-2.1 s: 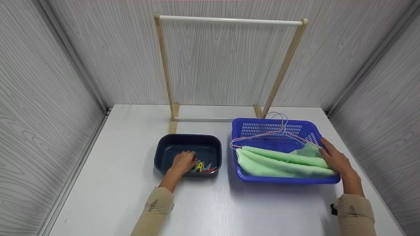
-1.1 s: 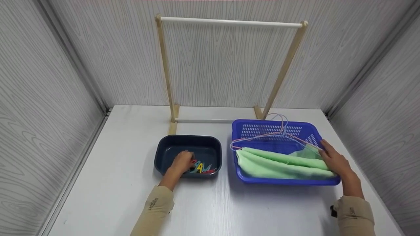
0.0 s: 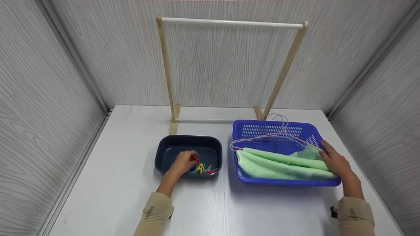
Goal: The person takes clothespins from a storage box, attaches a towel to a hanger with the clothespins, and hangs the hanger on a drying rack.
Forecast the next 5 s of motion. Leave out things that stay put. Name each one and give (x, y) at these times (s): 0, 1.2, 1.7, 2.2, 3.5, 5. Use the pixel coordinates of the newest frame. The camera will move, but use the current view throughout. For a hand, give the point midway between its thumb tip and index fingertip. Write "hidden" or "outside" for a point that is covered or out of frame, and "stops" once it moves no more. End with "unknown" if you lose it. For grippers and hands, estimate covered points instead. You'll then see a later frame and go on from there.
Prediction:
red clothespin: (195, 158) (195, 155) (195, 156) (195, 157) (193, 156) (188, 149)
left hand: (195, 156) (192, 153) (192, 155) (191, 156) (187, 153) (192, 145)

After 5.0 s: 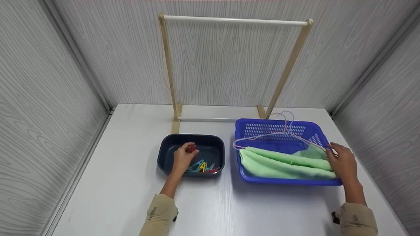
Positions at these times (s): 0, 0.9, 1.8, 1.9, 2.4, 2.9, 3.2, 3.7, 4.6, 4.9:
red clothespin: (191, 148) (192, 147) (194, 146) (194, 146) (194, 147) (193, 145) (193, 143) (194, 140) (197, 134) (198, 131)
blue wire hanger: (289, 133) (294, 133) (309, 134) (310, 134) (308, 133) (305, 131) (305, 128) (300, 122) (292, 114) (292, 111)
left hand: (194, 144) (195, 143) (197, 143) (197, 142) (197, 143) (196, 140) (196, 138) (196, 136) (198, 130) (198, 128)
right hand: (324, 144) (328, 152) (345, 157) (345, 157) (341, 159) (343, 153) (344, 151) (342, 145) (339, 137) (339, 134)

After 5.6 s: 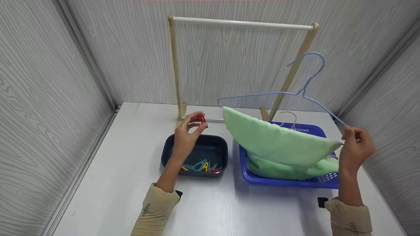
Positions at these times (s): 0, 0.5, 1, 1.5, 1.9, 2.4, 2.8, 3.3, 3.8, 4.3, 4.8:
blue wire hanger: (301, 94) (277, 96) (271, 98) (269, 99) (269, 100) (268, 100) (268, 100) (266, 101) (267, 104) (263, 106) (260, 107)
light green towel: (281, 143) (263, 145) (258, 146) (257, 147) (257, 147) (255, 147) (255, 147) (254, 148) stops
right hand: (342, 125) (322, 120) (317, 121) (315, 122) (315, 122) (314, 122) (314, 122) (314, 123) (314, 124) (311, 124) (308, 125)

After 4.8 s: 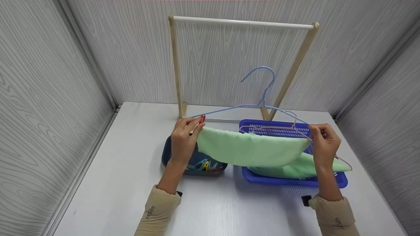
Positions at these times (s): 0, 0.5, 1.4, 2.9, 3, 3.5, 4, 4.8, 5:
red clothespin: (202, 120) (204, 119) (208, 116) (212, 112) stops
teal clothespin: (201, 163) (201, 163) (201, 163) (201, 163) (201, 163) (202, 161) (201, 157) (199, 154) (199, 154)
blue wire hanger: (261, 106) (264, 102) (270, 99) stops
left hand: (200, 118) (199, 119) (194, 132) (201, 157) (201, 158) (201, 159) (199, 157) (198, 151) (199, 151)
right hand: (309, 124) (310, 123) (313, 124) (318, 123) (317, 123) stops

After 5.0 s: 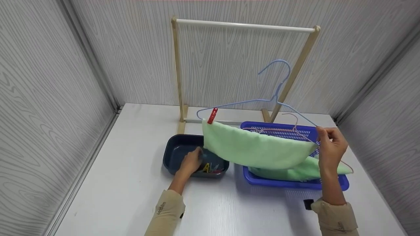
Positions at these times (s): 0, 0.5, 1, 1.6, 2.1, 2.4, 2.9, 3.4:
red clothespin: (213, 115) (213, 115) (212, 116) (214, 115) (213, 109) (213, 103) (212, 93) (204, 91)
teal clothespin: (201, 156) (201, 156) (200, 156) (200, 155) (202, 153) (206, 149) (214, 147) (219, 145)
blue wire hanger: (274, 100) (274, 100) (274, 101) (274, 100) (274, 93) (273, 87) (275, 79) (267, 75)
light green towel: (258, 149) (258, 149) (258, 149) (258, 149) (258, 143) (258, 138) (255, 132) (248, 129)
left hand: (200, 153) (200, 154) (198, 155) (199, 154) (203, 150) (206, 147) (212, 141) (217, 138)
right hand: (316, 128) (317, 127) (317, 128) (317, 127) (316, 120) (315, 115) (314, 109) (306, 105)

